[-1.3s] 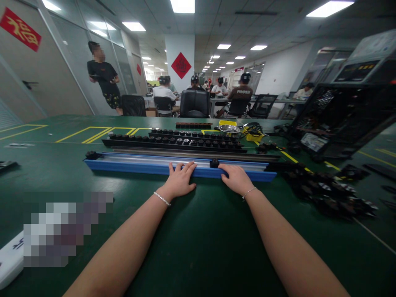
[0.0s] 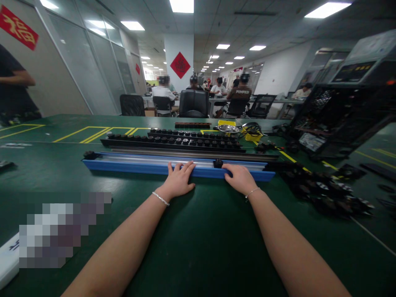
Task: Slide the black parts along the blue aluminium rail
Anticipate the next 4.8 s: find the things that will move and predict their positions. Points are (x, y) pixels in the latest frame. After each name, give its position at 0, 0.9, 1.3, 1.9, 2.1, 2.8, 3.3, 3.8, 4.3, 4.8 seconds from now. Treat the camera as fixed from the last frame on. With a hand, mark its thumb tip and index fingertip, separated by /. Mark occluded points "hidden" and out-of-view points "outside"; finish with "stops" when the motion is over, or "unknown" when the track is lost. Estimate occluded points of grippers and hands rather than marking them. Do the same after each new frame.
small black plastic slider: (218, 163) (220, 164) (222, 164) (224, 164) (224, 164) (229, 164) (231, 164) (234, 164) (238, 164) (239, 164)
right hand: (226, 173)/(221, 168) (228, 173)/(223, 169) (230, 172)/(225, 169) (231, 172)/(227, 169) (231, 172)/(227, 169) (231, 168)/(233, 165) (228, 164)/(230, 161) (231, 165)/(232, 161) (234, 165)/(235, 161) (235, 165)/(237, 160)

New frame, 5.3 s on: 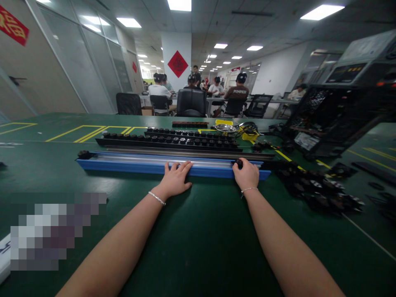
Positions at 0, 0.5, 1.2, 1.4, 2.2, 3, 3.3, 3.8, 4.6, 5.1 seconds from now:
small black plastic slider: (239, 163) (242, 164) (245, 164) (247, 164) (250, 164) (254, 164) (255, 164) (258, 165) (263, 165) (267, 165)
right hand: (236, 164)/(238, 160) (239, 164)/(241, 160) (242, 164)/(245, 160) (244, 164)/(247, 160) (247, 164)/(249, 160) (251, 165)/(254, 161) (252, 165)/(255, 161) (254, 165)/(258, 161) (259, 166)/(263, 161) (262, 166)/(266, 161)

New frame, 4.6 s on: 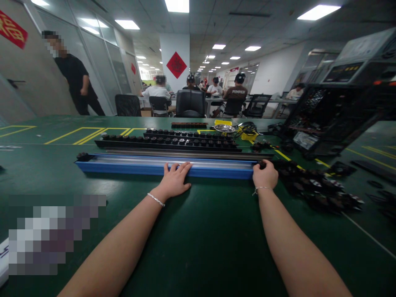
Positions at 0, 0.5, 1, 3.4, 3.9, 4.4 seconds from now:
small black plastic slider: (262, 165) (266, 165) (271, 165) hidden hidden hidden
small black plastic slider: (84, 157) (84, 157) (84, 157) hidden hidden (93, 155)
right hand: (258, 166)/(262, 161) (261, 166)/(266, 161) (265, 166)/(269, 161) (253, 165)/(249, 161) stops

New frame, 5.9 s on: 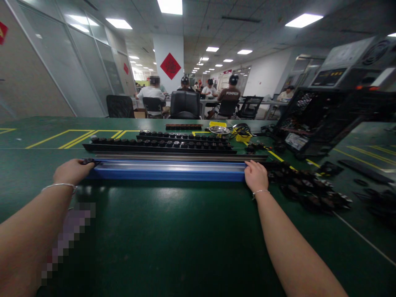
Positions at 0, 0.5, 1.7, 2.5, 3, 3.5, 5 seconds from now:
small black plastic slider: (87, 162) (89, 161) (96, 162) (101, 162) (103, 162) (105, 161) hidden
left hand: (95, 163)/(86, 167) (98, 163)/(89, 166) (104, 163)/(93, 164) (108, 163)/(99, 165) (110, 163)/(103, 167) (112, 163)/(104, 167) unknown

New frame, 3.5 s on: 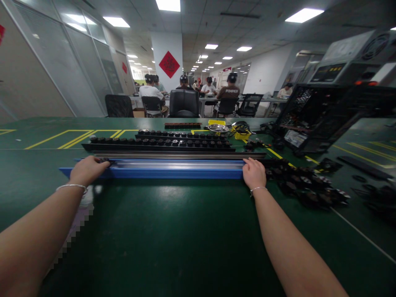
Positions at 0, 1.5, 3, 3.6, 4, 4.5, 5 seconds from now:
small black plastic slider: (103, 160) hidden (116, 160) (118, 160) (119, 160) (120, 160) (122, 160)

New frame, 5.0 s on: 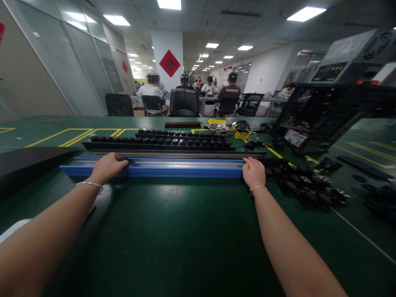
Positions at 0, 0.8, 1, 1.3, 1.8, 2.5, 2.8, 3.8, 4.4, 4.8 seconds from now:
small black plastic slider: (123, 158) (125, 160) (127, 161) (126, 161) (129, 161) (133, 161) (134, 161) (138, 162) stops
left hand: (129, 161)/(121, 163) (131, 159)/(123, 161) (132, 161)/(124, 161) (132, 161)/(124, 162) (134, 162)/(127, 162) (138, 162)/(132, 163) (140, 162)/(133, 162) (143, 162)/(137, 163) stops

